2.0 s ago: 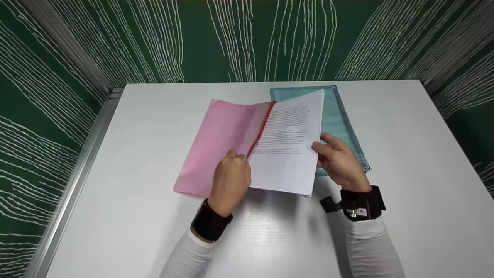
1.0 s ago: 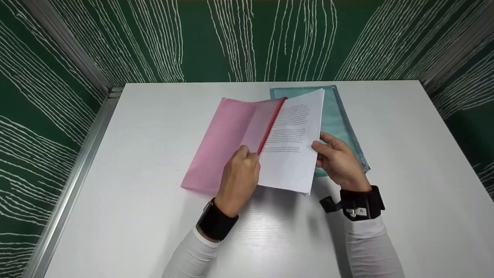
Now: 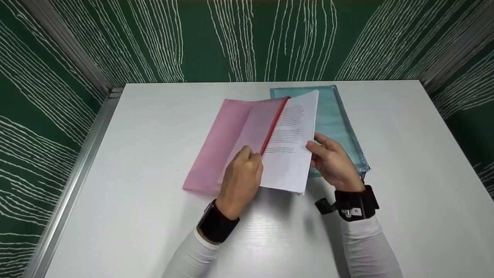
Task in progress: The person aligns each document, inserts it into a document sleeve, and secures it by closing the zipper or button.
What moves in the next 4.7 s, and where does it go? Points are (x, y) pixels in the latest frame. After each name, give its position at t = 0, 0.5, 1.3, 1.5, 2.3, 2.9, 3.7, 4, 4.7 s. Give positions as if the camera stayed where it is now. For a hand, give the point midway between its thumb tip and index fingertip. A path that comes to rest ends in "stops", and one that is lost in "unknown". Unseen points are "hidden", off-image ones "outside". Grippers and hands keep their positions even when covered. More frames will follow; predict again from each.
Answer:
pink zipper document sleeve: (235, 144) (239, 143) (244, 144) (245, 144) (249, 147) (250, 148) (249, 152) (249, 153) (246, 149)
white printed paper document: (271, 143) (267, 144) (261, 145) (260, 145) (258, 147) (256, 148) stops
left hand: (266, 163) (269, 165) (275, 165) (276, 166) (279, 167) (282, 168) (284, 170) (286, 168) (271, 154)
right hand: (316, 136) (311, 137) (305, 139) (304, 139) (300, 140) (298, 140) (290, 143) (289, 144) (294, 145)

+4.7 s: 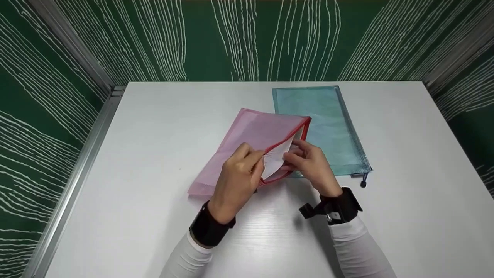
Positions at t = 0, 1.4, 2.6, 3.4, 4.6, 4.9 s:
pink zipper document sleeve: (249, 150) (248, 153) (246, 155) (258, 159) (273, 167) (277, 175)
white printed paper document: (255, 151) (258, 156) (257, 158) (260, 159) (274, 166) (279, 172)
left hand: (274, 156) (257, 145) (260, 149) (276, 189) (298, 111) (295, 114)
right hand: (296, 146) (315, 145) (318, 139) (328, 132) (302, 119) (297, 109)

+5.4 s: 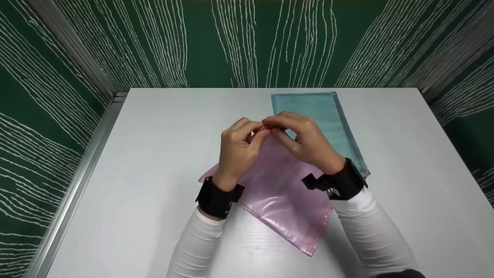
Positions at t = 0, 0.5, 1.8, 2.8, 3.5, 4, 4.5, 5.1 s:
pink zipper document sleeve: (274, 185) (272, 189) (273, 195) (275, 195) (275, 194) stops
white printed paper document: (275, 184) (272, 187) (272, 195) stops
left hand: (278, 128) (270, 134) (284, 153) (285, 151) (283, 150) (281, 149) (279, 147) (276, 145)
right hand: (277, 125) (272, 127) (289, 152) (292, 152) (293, 152) (293, 151) stops

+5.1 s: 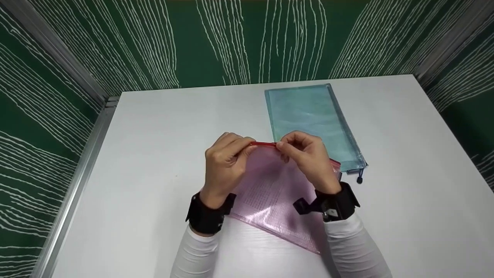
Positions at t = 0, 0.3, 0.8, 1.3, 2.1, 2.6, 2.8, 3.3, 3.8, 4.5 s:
pink zipper document sleeve: (268, 189) (267, 189) (266, 186) (264, 185) (262, 183) (261, 181) (261, 181) (260, 180) (257, 178) (256, 177)
white printed paper document: (267, 189) (266, 189) (264, 187) (263, 186) (261, 184) (259, 182) (259, 182) (257, 181) (255, 180) (253, 179)
left hand: (267, 142) (267, 142) (261, 140) (259, 139) (256, 138) (254, 137) (253, 137) (249, 136) (244, 134) (239, 132)
right hand: (289, 145) (289, 146) (290, 145) (290, 144) (292, 143) (294, 143) (294, 143) (297, 143) stops

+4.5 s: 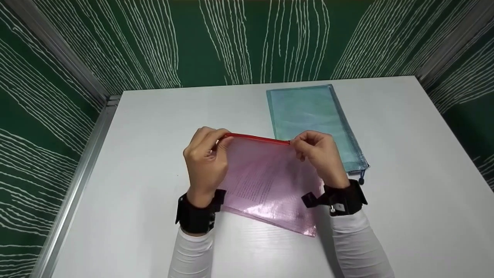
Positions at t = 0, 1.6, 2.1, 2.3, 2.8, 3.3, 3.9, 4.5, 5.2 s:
pink zipper document sleeve: (259, 178) (255, 176) (254, 174) (253, 174) (252, 172) (250, 171) (248, 170) stops
white printed paper document: (256, 180) (252, 177) (251, 176) (250, 175) (249, 174) (247, 173) (246, 172) (244, 172) (241, 172)
left hand: (242, 133) (233, 131) (230, 129) (229, 128) (224, 128) (220, 127) (216, 126) (212, 126) (207, 126)
right hand: (303, 143) (309, 142) (310, 141) (310, 140) (313, 140) (314, 139) (316, 139) (320, 138) (323, 140)

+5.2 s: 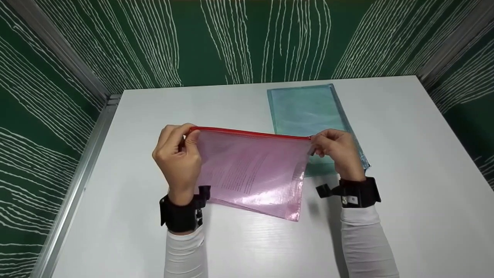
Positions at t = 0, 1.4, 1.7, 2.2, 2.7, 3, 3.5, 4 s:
right hand: (324, 140) (328, 138) (329, 138) (330, 137) (333, 137) (333, 138) (335, 140) (329, 135)

